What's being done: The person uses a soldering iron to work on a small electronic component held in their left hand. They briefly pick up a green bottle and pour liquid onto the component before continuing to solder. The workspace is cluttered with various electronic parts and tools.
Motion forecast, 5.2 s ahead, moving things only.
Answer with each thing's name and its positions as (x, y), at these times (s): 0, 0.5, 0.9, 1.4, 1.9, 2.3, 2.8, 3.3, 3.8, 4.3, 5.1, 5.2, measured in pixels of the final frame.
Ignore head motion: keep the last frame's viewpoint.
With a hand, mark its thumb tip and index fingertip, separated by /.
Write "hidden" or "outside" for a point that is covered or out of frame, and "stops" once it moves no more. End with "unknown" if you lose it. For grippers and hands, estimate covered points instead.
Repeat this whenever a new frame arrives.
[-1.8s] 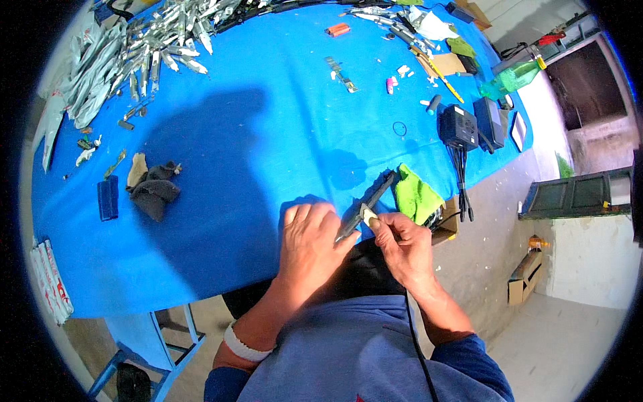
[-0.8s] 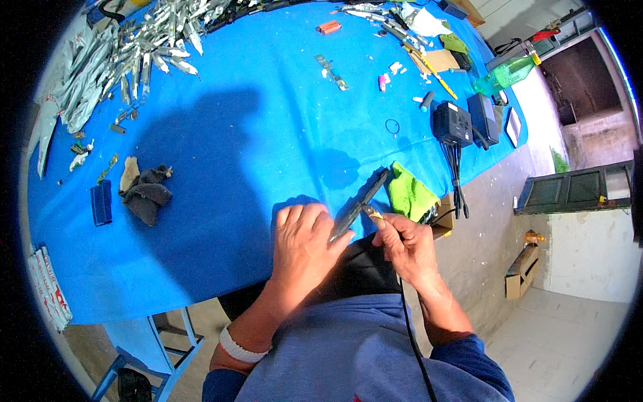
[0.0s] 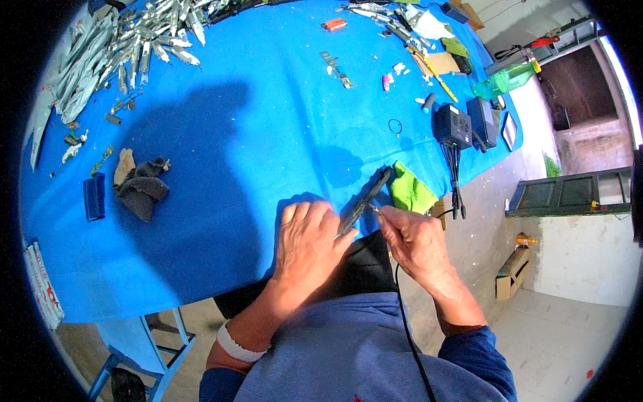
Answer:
right hand: (382, 223)/(384, 219) (382, 223)/(380, 214) (382, 222)/(381, 217) (380, 224)/(379, 226) (381, 214)/(386, 218) (387, 215)/(391, 219) (384, 225)/(387, 224) (394, 220)/(390, 211) (392, 222)/(390, 213) (395, 217)/(392, 208) (387, 229)/(381, 219) (391, 226)/(387, 219)

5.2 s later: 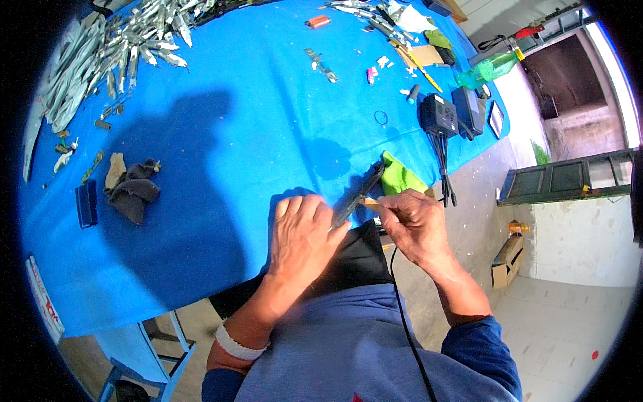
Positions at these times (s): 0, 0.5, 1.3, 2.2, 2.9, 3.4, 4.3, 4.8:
yellow utility knife: (373, 203) (368, 208) (368, 210) (374, 211) (369, 200) (368, 201) (361, 169) (347, 179)
left hand: (345, 227)/(327, 219) (344, 226)/(327, 218) (344, 227)/(328, 218) (342, 225)/(326, 218) (343, 226)/(328, 218) (346, 226)/(328, 218) (345, 227)/(328, 223) (316, 238)/(304, 237)
right hand: (382, 216)/(378, 209) (381, 216)/(381, 213) (380, 219)/(377, 214) (377, 219)/(377, 204) (376, 206)/(371, 197) (375, 209)/(373, 198) (357, 174)/(368, 181) (341, 189)/(350, 186)

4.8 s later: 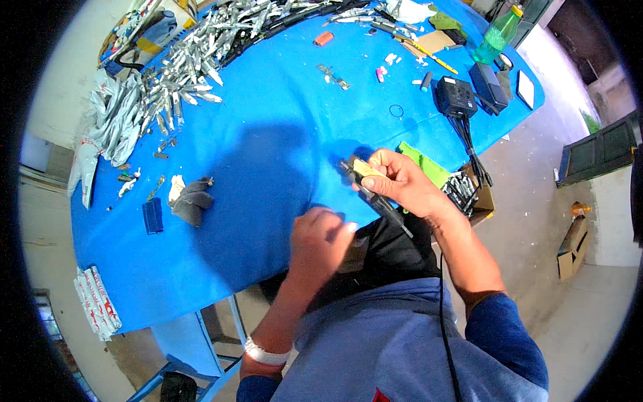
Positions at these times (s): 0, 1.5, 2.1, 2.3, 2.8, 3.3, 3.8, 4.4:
long black plastic part: (376, 199) (349, 200) (358, 199) stops
yellow utility knife: (368, 171) (383, 195) (386, 201) (387, 201) (392, 197) (389, 196) (389, 195) (380, 202)
left hand: (351, 229)/(339, 229) (332, 225)/(317, 222) (343, 227)/(328, 227) (345, 227)/(331, 226) stops
right hand: (362, 180)/(372, 178) (386, 203)/(389, 192) (384, 210)/(389, 199) (383, 211)/(388, 199) (396, 203)/(393, 203) (393, 201)/(392, 204) (394, 202)/(393, 201) (387, 215)/(387, 208)

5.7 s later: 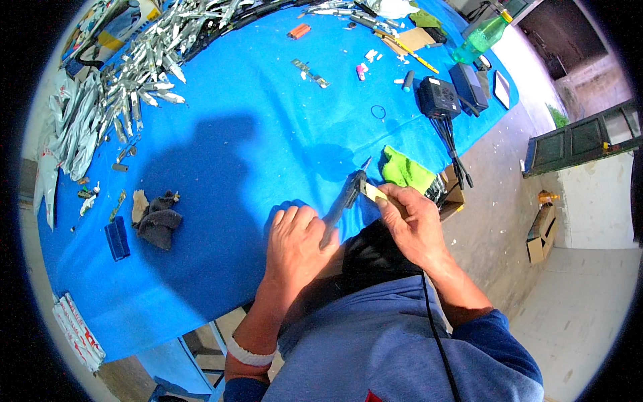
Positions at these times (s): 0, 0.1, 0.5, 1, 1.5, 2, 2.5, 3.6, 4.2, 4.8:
yellow utility knife: (376, 195) (373, 199) (373, 196) (367, 200) (371, 195) (364, 202) (366, 199) (369, 192) stops
right hand: (381, 203)/(380, 194) (376, 206)/(376, 198) (374, 204)/(374, 198) (369, 210)/(366, 201) (372, 204)/(368, 196) (368, 211)/(363, 203) (370, 208)/(365, 202) (374, 201)/(370, 196) stops

